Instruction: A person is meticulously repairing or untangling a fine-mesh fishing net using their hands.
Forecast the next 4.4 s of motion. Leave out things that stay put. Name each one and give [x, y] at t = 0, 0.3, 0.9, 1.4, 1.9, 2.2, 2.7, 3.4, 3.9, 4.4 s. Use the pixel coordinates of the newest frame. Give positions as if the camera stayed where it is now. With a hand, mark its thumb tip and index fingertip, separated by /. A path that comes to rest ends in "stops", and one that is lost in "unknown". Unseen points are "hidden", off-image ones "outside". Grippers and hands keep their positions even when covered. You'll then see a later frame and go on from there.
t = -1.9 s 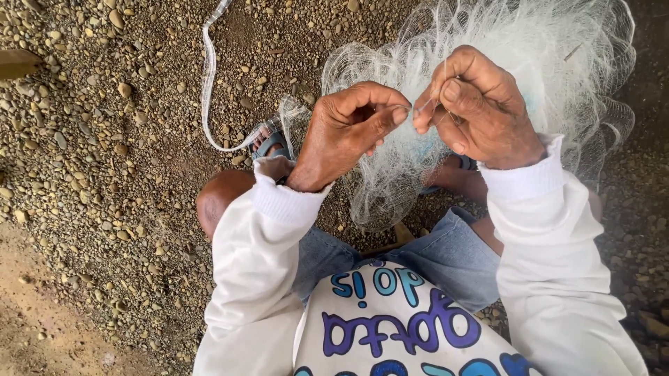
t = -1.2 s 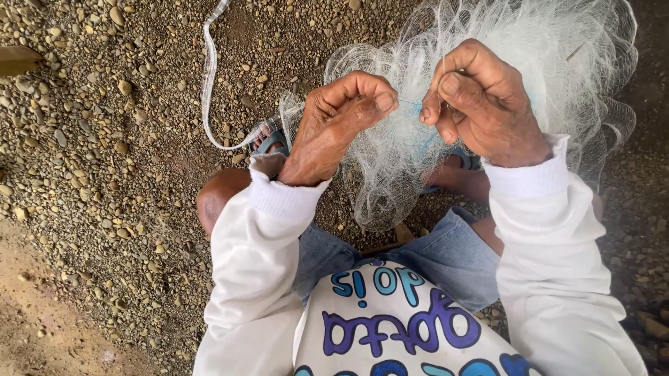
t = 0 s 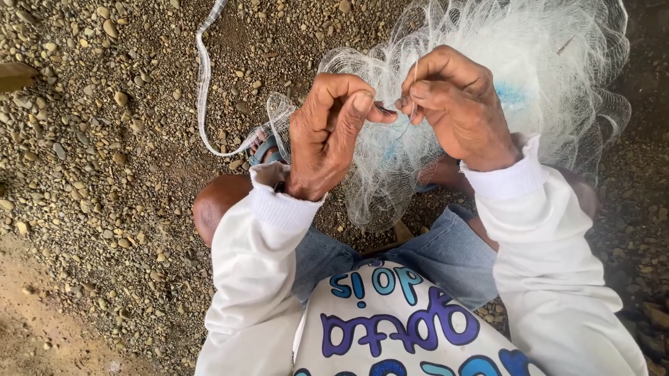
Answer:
white fine-mesh fishing net: [526, 75] [530, 74] [545, 77] [552, 85] [537, 86] [526, 78] [520, 71] [522, 72] [533, 71] [527, 71]
left hand: [365, 103]/[370, 102] [382, 106]/[387, 104] [370, 91]/[376, 98] [374, 76]/[381, 82] [374, 88]/[378, 92] [372, 83]/[375, 89] [384, 90]/[386, 80] [378, 92]/[387, 76] [382, 103]/[394, 100] [376, 97]/[384, 98]
right hand: [414, 89]/[410, 86] [431, 63]/[429, 61] [431, 81]/[421, 67] [407, 91]/[402, 79] [398, 101]/[399, 83] [396, 112]/[400, 114] [398, 92]/[398, 90] [399, 76]/[401, 71] [427, 65]/[427, 61] [427, 86]/[423, 81]

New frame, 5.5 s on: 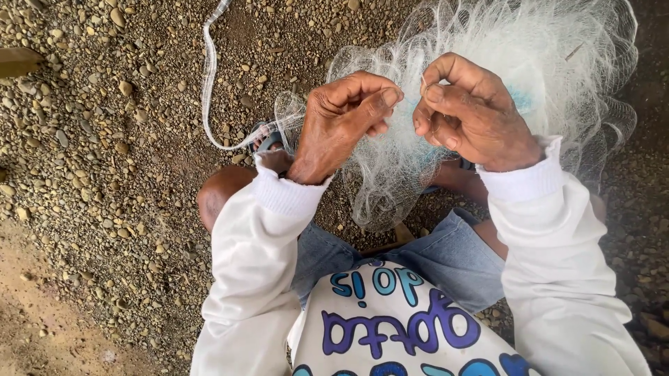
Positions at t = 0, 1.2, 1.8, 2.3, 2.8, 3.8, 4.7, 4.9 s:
left hand: [391, 94]/[399, 96] [393, 104]/[400, 95] [401, 104]/[404, 97] [375, 88]/[383, 82] [385, 98]/[390, 87] [392, 106]/[399, 97] [391, 104]/[392, 114] [391, 103]/[393, 111]
right hand: [431, 90]/[427, 93] [418, 125]/[412, 125] [414, 110]/[410, 108] [422, 99]/[414, 82] [391, 110]/[382, 83] [433, 83]/[426, 81] [453, 77]/[444, 69] [447, 77]/[435, 76]

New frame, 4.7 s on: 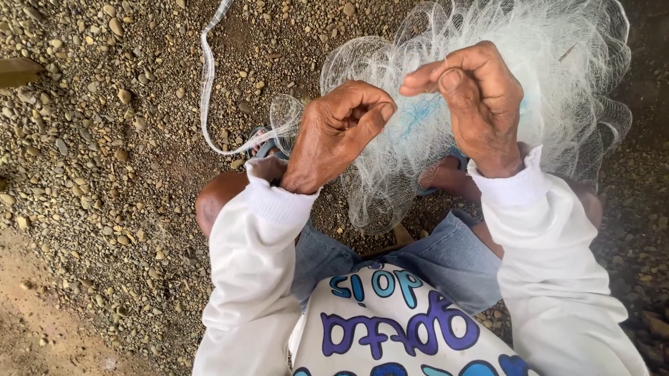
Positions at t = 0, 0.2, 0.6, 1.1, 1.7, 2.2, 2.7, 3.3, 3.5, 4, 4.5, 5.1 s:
left hand: [386, 107]/[387, 117] [386, 107]/[389, 114] [384, 96]/[389, 101] [383, 97]/[386, 104] [376, 95]/[380, 96] [380, 94]/[380, 98] [399, 108]/[402, 99] [396, 114]/[402, 113] [397, 111]/[401, 110] [398, 110]/[401, 107] [394, 106]/[396, 108] [386, 102]/[391, 96]
right hand: [446, 80]/[437, 73] [441, 80]/[429, 79] [429, 86]/[419, 88] [441, 81]/[434, 79] [425, 97]/[424, 92] [410, 85]/[410, 92] [410, 99]/[412, 92] [439, 78]/[436, 74] [437, 79]/[434, 77] [450, 80]/[441, 78] [443, 84]/[437, 84] [425, 97]/[420, 98]

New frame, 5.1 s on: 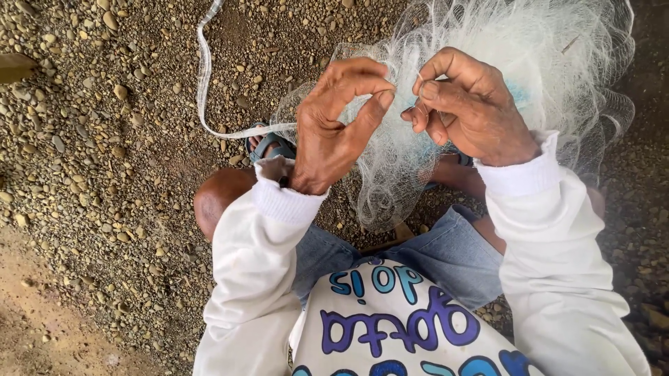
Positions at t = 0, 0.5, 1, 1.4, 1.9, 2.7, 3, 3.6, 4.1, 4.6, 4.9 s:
left hand: [385, 97]/[390, 90] [381, 88]/[384, 95] [384, 96]/[388, 96] [385, 99]/[396, 99] [389, 99]/[397, 97] [368, 86]/[374, 74] [382, 100]/[389, 88] [388, 105]/[393, 102] [391, 102]/[394, 108] [378, 88]/[382, 90] [383, 86]/[388, 91]
right hand: [425, 92]/[420, 92] [423, 92]/[417, 92] [410, 116]/[406, 118] [422, 120]/[412, 124] [423, 129]/[416, 129] [404, 108]/[401, 104] [411, 99]/[402, 73] [446, 72]/[436, 76] [442, 84]/[433, 92] [429, 77]/[420, 81] [435, 77]/[429, 76]

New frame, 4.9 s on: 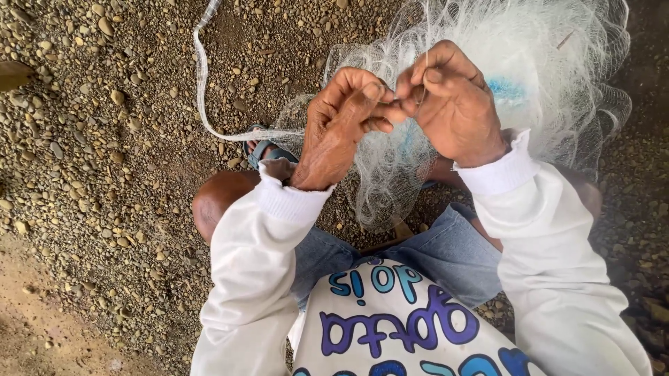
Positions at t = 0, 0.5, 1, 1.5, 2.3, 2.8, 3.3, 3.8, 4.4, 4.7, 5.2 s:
white fine-mesh fishing net: [527, 67] [535, 70] [534, 71] [556, 66] [525, 65] [550, 65] [536, 68] [526, 67] [521, 69] [517, 68] [523, 65]
left hand: [376, 88]/[381, 93] [378, 89]/[380, 97] [379, 93]/[380, 100] [366, 83]/[371, 89] [387, 98]/[389, 99] [382, 101]/[388, 99] [393, 109]/[398, 103] [393, 113]/[399, 111] [389, 110]/[397, 105] [380, 100]/[387, 100] [385, 106]/[388, 98]
right hand: [428, 78]/[421, 77] [441, 68]/[436, 62] [444, 56]/[441, 56] [447, 76]/[438, 63] [397, 98]/[398, 69] [422, 78]/[426, 76] [431, 92]/[429, 90] [428, 97]/[420, 97] [435, 101]/[428, 102] [418, 106]/[415, 105] [407, 123]/[405, 125]

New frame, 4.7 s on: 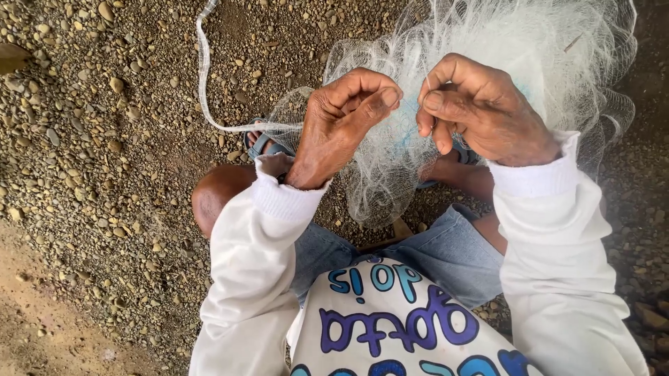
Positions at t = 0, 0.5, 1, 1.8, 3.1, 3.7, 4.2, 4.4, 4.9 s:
left hand: [390, 96]/[397, 96] [394, 102]/[398, 93] [391, 104]/[400, 108] [406, 109]/[413, 98] [388, 99]/[405, 90] [398, 107]/[402, 109] [406, 113]/[404, 117] [398, 103]/[402, 106] [387, 93]/[395, 97]
right hand: [429, 103]/[425, 102] [416, 121]/[413, 122] [417, 140]/[407, 138] [412, 120]/[411, 112] [438, 88]/[431, 86] [446, 93]/[433, 99] [441, 87]/[435, 93] [435, 96]/[429, 99] [430, 90]/[423, 91]

